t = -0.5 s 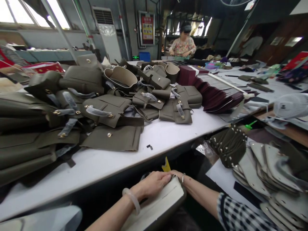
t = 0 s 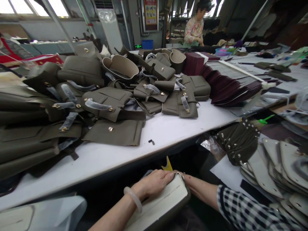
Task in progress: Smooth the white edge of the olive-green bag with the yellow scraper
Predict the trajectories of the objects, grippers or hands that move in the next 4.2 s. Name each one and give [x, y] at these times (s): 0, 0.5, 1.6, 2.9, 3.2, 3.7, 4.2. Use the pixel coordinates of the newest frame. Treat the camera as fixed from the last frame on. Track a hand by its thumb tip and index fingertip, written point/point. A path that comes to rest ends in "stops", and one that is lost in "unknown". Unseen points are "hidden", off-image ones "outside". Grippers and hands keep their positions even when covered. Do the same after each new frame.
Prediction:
yellow scraper: [168, 166] [178, 166] [184, 167] [185, 171] [187, 175] [189, 191] [194, 175]
olive-green bag with white bottom: [159, 205] [157, 209] [158, 202] [156, 204] [155, 209] [148, 219] [154, 206]
left hand: [175, 174]/[174, 186] [175, 175]/[173, 186] [173, 176]/[175, 165] [173, 174]/[173, 175] [174, 177]/[174, 175] [174, 177]/[178, 183] [171, 177]/[176, 174]
right hand: [180, 174]/[171, 179] [179, 163]/[184, 170] [169, 163]/[179, 161] [169, 163]/[179, 165] [170, 163]/[181, 168] [175, 172]/[183, 180] [193, 160]/[186, 175]

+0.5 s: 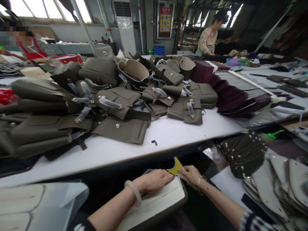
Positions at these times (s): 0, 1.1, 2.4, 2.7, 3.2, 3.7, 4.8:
yellow scraper: [178, 169] [184, 170] [185, 174] [186, 178] [187, 194] [193, 178] [142, 193]
olive-green bag with white bottom: [154, 205] [156, 198] [153, 200] [152, 205] [145, 213] [152, 202] [137, 216]
left hand: [174, 176]/[171, 187] [173, 177]/[176, 166] [173, 175]/[173, 176] [174, 178]/[173, 176] [173, 178]/[176, 184] [171, 178]/[175, 175] [103, 210]/[116, 206]
right hand: [179, 166]/[184, 174] [170, 164]/[180, 164] [170, 164]/[180, 168] [171, 165]/[181, 171] [175, 174]/[182, 183] [193, 164]/[185, 178] [133, 186]/[144, 184]

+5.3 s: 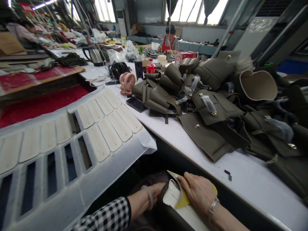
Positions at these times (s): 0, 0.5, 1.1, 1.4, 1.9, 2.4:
yellow scraper: [186, 194] [178, 183] [179, 185] [180, 186] [186, 189] [191, 198]
olive-green bag with white bottom: [184, 212] [182, 207] [181, 205] [181, 204] [185, 207] [185, 208]
left hand: [179, 179]/[180, 182] [170, 176]/[170, 179] [169, 189]/[168, 172] [168, 189]/[173, 182] [171, 188]/[177, 185] [170, 184]/[176, 184]
right hand: [180, 177]/[186, 185] [168, 170]/[175, 174] [167, 171]/[173, 174] [167, 174]/[174, 176] [171, 179]/[178, 180] [179, 179]/[187, 189]

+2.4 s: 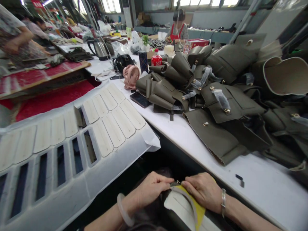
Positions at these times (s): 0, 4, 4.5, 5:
yellow scraper: [196, 204] [160, 225] [165, 216] [164, 216]
olive-green bag with white bottom: [189, 215] [210, 229] stops
right hand: [183, 182]/[192, 193] [166, 208]/[150, 201] [171, 202]/[152, 197] [170, 203]/[150, 202]

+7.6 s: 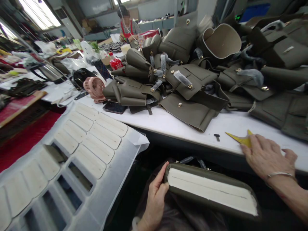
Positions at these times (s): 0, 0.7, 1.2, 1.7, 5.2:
yellow scraper: [245, 141] [258, 150] stops
olive-green bag with white bottom: [211, 191] [203, 189] [204, 189] [202, 187] [202, 173]
left hand: [168, 182]/[167, 163] [171, 177]/[169, 163] [171, 169]/[172, 162] [173, 167]/[177, 164] unknown
right hand: [247, 144]/[249, 135] [261, 182]/[239, 175] [254, 187]/[238, 178] [247, 187]/[235, 178] outside/[296, 226]

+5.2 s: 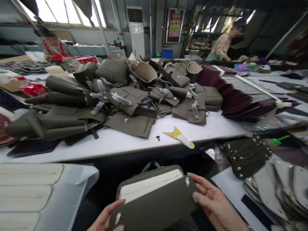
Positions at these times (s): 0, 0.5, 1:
olive base panel with metal studs: [159, 209] [154, 185] [155, 184]
right hand: [195, 190]/[188, 175] [179, 169]/[181, 175] [179, 169]/[182, 175]

